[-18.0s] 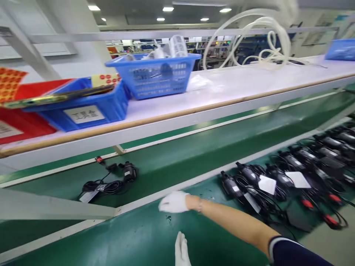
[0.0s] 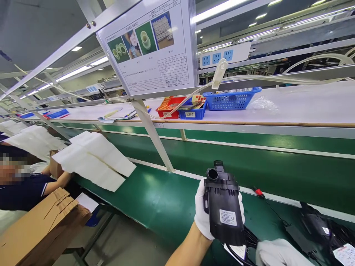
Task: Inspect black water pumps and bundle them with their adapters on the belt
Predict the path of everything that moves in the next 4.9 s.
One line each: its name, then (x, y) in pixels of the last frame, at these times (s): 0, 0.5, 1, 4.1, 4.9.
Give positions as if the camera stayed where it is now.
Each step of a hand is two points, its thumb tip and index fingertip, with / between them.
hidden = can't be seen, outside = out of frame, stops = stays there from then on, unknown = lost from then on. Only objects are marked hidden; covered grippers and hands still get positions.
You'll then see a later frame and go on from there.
black water pump: (224, 206) (225, 201) (250, 218) (257, 155) (257, 155)
coiled black cable with red plug: hidden (274, 257) hidden (277, 222) (286, 212)
left hand: (204, 178)/(236, 192) (207, 176)/(230, 181) (245, 238)/(225, 196) (264, 172)/(263, 175) unknown

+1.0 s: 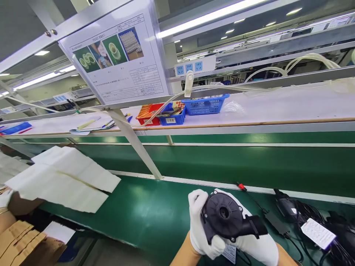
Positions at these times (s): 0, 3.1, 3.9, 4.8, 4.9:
black water pump: (225, 216) (234, 153) stops
black adapter with white tag: hidden hidden (263, 161) (271, 159) (269, 157)
coiled black cable with red plug: hidden (252, 214) (257, 204) (210, 193) (205, 192)
left hand: (223, 236)/(205, 197) (241, 168)/(240, 171) unknown
right hand: (215, 225)/(210, 194) (234, 193)/(240, 180) (268, 160)/(262, 146) (271, 159)/(270, 147) (267, 158)/(269, 146)

